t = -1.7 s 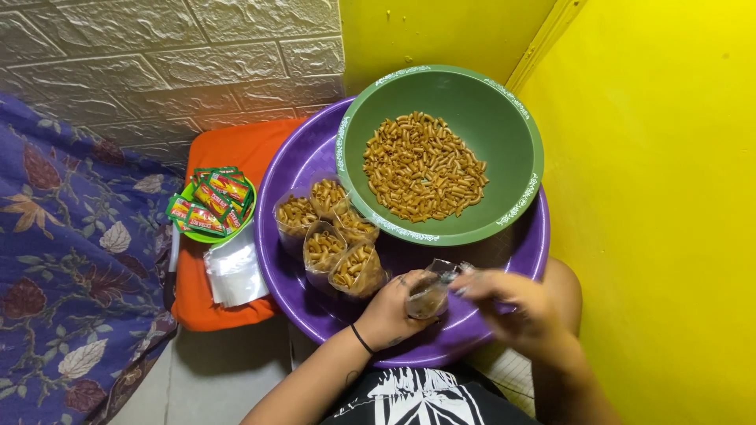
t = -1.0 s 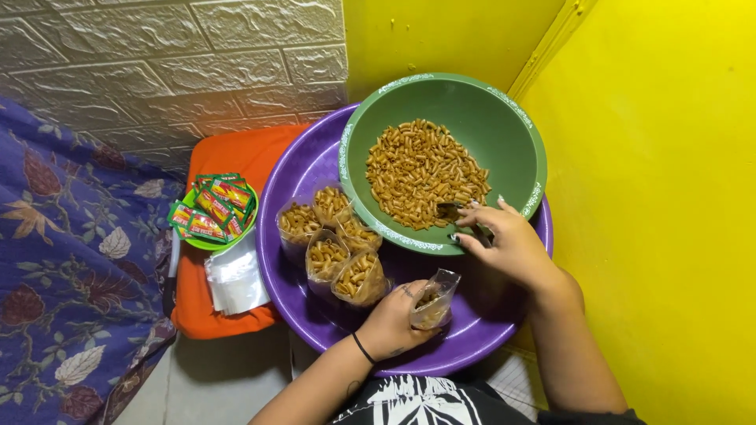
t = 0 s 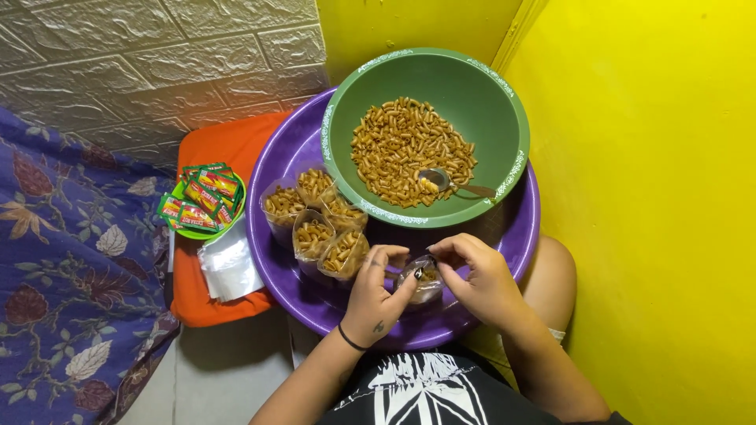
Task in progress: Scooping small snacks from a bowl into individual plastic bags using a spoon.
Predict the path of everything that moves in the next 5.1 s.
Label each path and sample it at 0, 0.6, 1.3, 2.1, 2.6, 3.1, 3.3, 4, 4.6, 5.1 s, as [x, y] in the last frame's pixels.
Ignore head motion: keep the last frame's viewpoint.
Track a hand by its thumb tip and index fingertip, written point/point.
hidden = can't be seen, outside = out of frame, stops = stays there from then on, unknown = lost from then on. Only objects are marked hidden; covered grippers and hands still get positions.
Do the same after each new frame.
clear plastic snack bag: [422, 281] [425, 274] [420, 263] [414, 262] [415, 263] [417, 260] [420, 256] [411, 245] stops
left hand: [416, 278]/[409, 253] [396, 279]/[404, 276] [395, 275]/[404, 273] [395, 271]/[397, 270] [393, 265]/[393, 267] [395, 261]/[395, 267] [394, 257]/[393, 262] [329, 281]/[323, 276] [224, 236]/[208, 233] [221, 197]/[202, 209]
right hand: [441, 263]/[431, 253] [450, 260]/[443, 262] [450, 264]/[438, 258] [436, 286]/[430, 260] [436, 246]/[435, 239] [441, 251]/[433, 244] [452, 250]/[442, 240] [416, 261]/[410, 248] [388, 297]/[376, 286] [388, 298]/[377, 288]

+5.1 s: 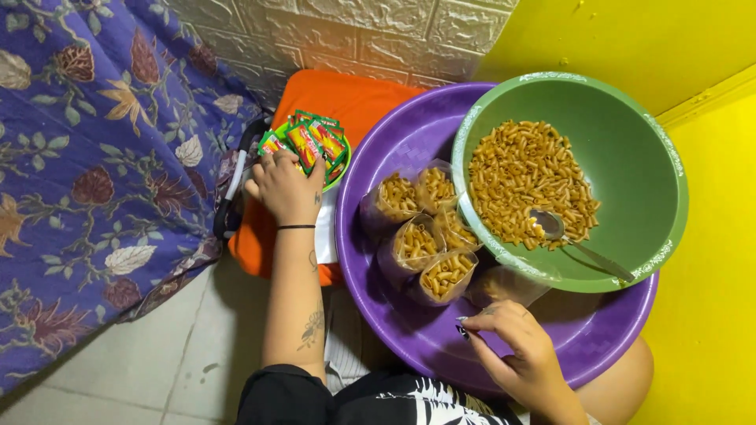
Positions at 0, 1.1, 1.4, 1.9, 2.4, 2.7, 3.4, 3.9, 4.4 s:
clear plastic snack bag: [506, 287] [506, 287] [506, 287] [506, 287] [506, 287] [506, 287] [506, 303] [494, 304] [484, 312]
green and red seasoning sachet: [274, 146] [505, 347] [513, 355] [525, 362] [527, 337] [519, 344] [572, 282] [514, 311] hidden
left hand: [320, 159]/[297, 163] [478, 360]/[483, 350] [493, 368]/[499, 361] [515, 359]/[510, 358] [517, 350]/[509, 348] [512, 344]/[506, 345] [521, 294]/[519, 291] [514, 317]/[516, 325] [512, 337]/[518, 345]
right hand: [472, 341]/[466, 327] [500, 353]/[500, 335] [507, 366]/[509, 338] [522, 357]/[518, 362] [512, 352]/[521, 361] [517, 359]/[525, 356] [608, 288]/[610, 287] [536, 307]/[529, 305] [499, 341]/[499, 339]

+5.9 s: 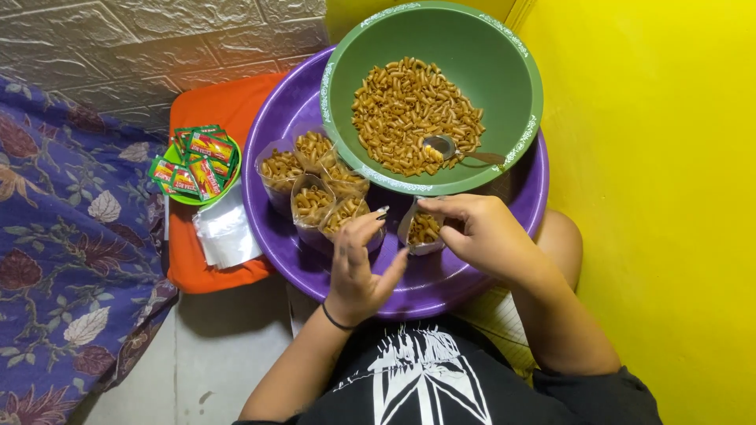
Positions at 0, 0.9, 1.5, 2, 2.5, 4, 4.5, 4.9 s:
metal spoon: [459, 152] [459, 152] [459, 152] [459, 152] [454, 148] [440, 140] [423, 148] [482, 170]
left hand: [402, 247]/[386, 221] [443, 268]/[419, 213] [429, 266]/[418, 218] [429, 263]/[409, 216] [429, 267]/[407, 215] [435, 272]/[406, 214] [427, 266]/[412, 218] [425, 260]/[410, 213]
right hand: [452, 233]/[423, 211] [425, 212]/[419, 215] [415, 237]/[422, 218] [481, 197]/[511, 154] [474, 156]/[471, 146] [463, 132]/[459, 129] [461, 136]/[449, 135] [549, 168]/[542, 159]

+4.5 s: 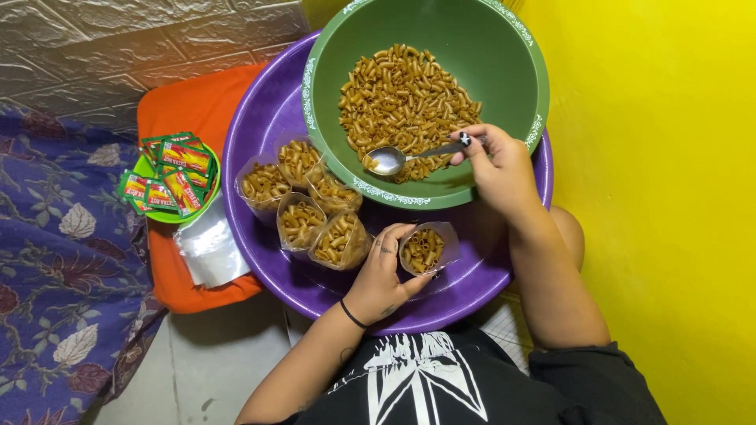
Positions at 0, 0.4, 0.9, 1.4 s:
metal spoon: [423, 153] [489, 187] [453, 143] [421, 144]
right hand: [464, 140]/[451, 140] [563, 186]/[556, 175] [485, 134]/[475, 131] [472, 128]/[453, 122]

